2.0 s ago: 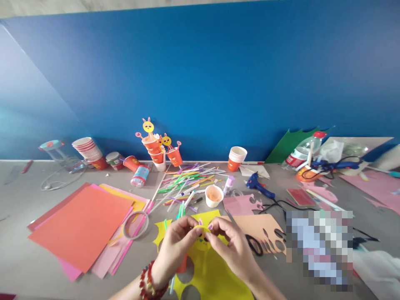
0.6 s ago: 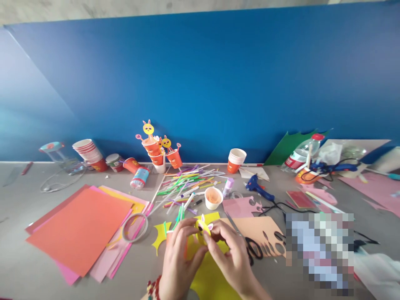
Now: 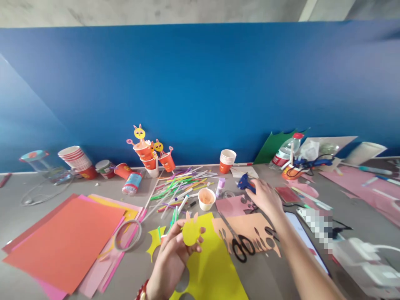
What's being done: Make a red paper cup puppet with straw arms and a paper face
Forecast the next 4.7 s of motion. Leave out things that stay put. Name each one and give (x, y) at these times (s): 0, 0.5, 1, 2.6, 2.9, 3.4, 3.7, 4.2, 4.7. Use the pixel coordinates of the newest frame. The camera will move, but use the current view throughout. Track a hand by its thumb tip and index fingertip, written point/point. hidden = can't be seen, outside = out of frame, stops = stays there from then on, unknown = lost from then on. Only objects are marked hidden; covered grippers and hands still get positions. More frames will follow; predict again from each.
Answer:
blue hot glue gun: (246, 183) (246, 183) (246, 183) hidden (228, 240) stops

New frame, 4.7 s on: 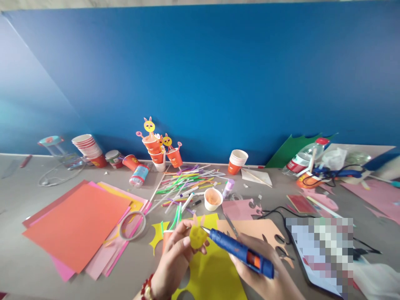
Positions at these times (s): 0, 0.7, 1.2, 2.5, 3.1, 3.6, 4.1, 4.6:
yellow paper bunny face: (198, 237) (197, 235) (189, 227) (185, 229) (196, 231) (208, 227) (206, 230) hidden
blue hot glue gun: (240, 251) (240, 257) (245, 242) hidden (259, 187) stops
red paper cup with green straws: (166, 240) (166, 240) (166, 240) (166, 240) (166, 240) (167, 253) (171, 252) (176, 253)
left hand: (190, 237)/(196, 226) (190, 237)/(197, 224) (184, 232)/(189, 220) (177, 234)/(182, 218) (195, 242)/(186, 220) (167, 237)/(161, 224) (148, 229)/(146, 220) (170, 228)/(169, 219)
right hand: (234, 253)/(235, 255) (235, 261)/(236, 264) (239, 250)/(238, 251) unknown

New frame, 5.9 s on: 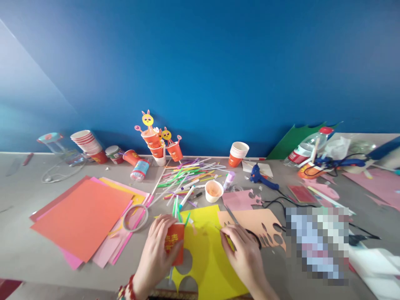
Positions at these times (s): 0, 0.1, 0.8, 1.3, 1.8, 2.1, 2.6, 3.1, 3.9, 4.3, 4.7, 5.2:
red paper cup with green straws: (174, 244) (170, 250) (157, 223) (154, 220) stops
roll of double-sided tape: (135, 217) (135, 217) (135, 217) (135, 217) (129, 213) (152, 222) (192, 230) (194, 232) (196, 232) (197, 232) (177, 222) (115, 219)
left hand: (179, 238)/(177, 222) (170, 235)/(170, 225) (157, 208)/(160, 202) (139, 222)/(139, 213) (130, 228)/(133, 224) (148, 240)/(149, 233) (190, 251)/(200, 242) (197, 251)/(205, 244) (196, 246)/(202, 248) (196, 244)/(203, 245) (164, 234)/(170, 227) (123, 224)/(126, 215)
right hand: (225, 233)/(222, 236) (224, 232)/(220, 235) (220, 229)/(214, 231) (212, 234)/(207, 238) (208, 235)/(205, 238) (205, 247)/(200, 245) (207, 245)/(203, 240) (210, 243)/(211, 250) (208, 243)/(209, 246) (209, 245)/(210, 253) (243, 244)/(242, 248) (213, 236)/(205, 210)

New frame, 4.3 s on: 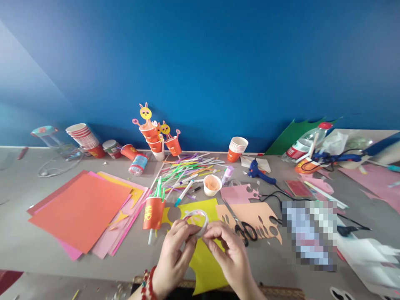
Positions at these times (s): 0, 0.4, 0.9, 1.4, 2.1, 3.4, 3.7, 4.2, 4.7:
roll of double-sided tape: (196, 223) (176, 214) (114, 212) (122, 212) stops
small white piece of tape: hidden hidden (204, 200) (207, 199) (223, 209) hidden (206, 228) (205, 232) (206, 229)
left hand: (194, 235)/(201, 236) (163, 226)/(169, 220) (122, 217)/(125, 209) (135, 223)/(135, 221) (201, 223)/(198, 228) (201, 227)/(197, 234) (200, 228)/(197, 235) stops
right hand: (207, 236)/(209, 244) (240, 235)/(240, 238) (211, 228)/(204, 203) (214, 227)/(207, 203) (226, 227)/(226, 216) (213, 228)/(211, 231) (211, 230)/(210, 232) (212, 229)/(215, 220) (214, 227)/(216, 221)

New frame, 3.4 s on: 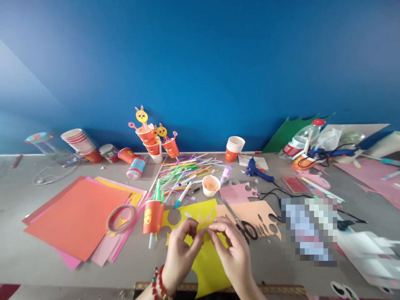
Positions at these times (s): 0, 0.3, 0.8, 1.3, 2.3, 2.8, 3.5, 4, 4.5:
yellow paper bunny face: (205, 228) (205, 228) (205, 228) (206, 229) (201, 226) (200, 226) (199, 226) stops
left hand: (200, 228)/(197, 236) (200, 230)/(198, 237) (198, 231)/(195, 238) (199, 233)/(197, 238) (195, 229)/(196, 234) stops
right hand: (213, 229)/(211, 233) (211, 231)/(210, 233) (212, 230)/(214, 221) (213, 229)/(215, 222) (210, 232)/(202, 229) (208, 229)/(202, 229) (206, 229)/(202, 232) stops

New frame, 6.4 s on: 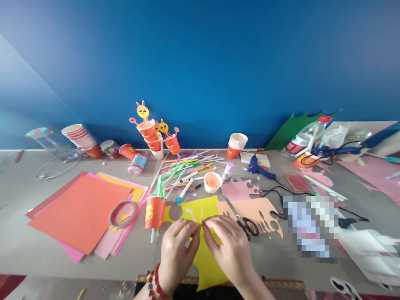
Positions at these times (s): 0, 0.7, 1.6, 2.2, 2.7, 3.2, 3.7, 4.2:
yellow paper bunny face: (201, 223) (197, 221) (202, 223) (205, 220) (195, 251) (205, 243) (200, 208) (201, 199)
red paper cup with green straws: (154, 212) (154, 212) (154, 212) (157, 212) (177, 225) (191, 239) (199, 237) (203, 238)
left hand: (195, 229)/(202, 232) (190, 221)/(191, 225) (182, 229)/(184, 232) (156, 211)/(145, 199) (179, 230)/(168, 211) (187, 237)/(185, 204) (194, 235)/(196, 207) (194, 224)/(198, 211)
right hand: (209, 224)/(203, 227) (224, 218)/(226, 228) (211, 221)/(213, 228) (213, 220)/(215, 225) (204, 243)/(205, 247) (215, 238)/(217, 243) (209, 205)/(211, 211) (208, 198)/(210, 204)

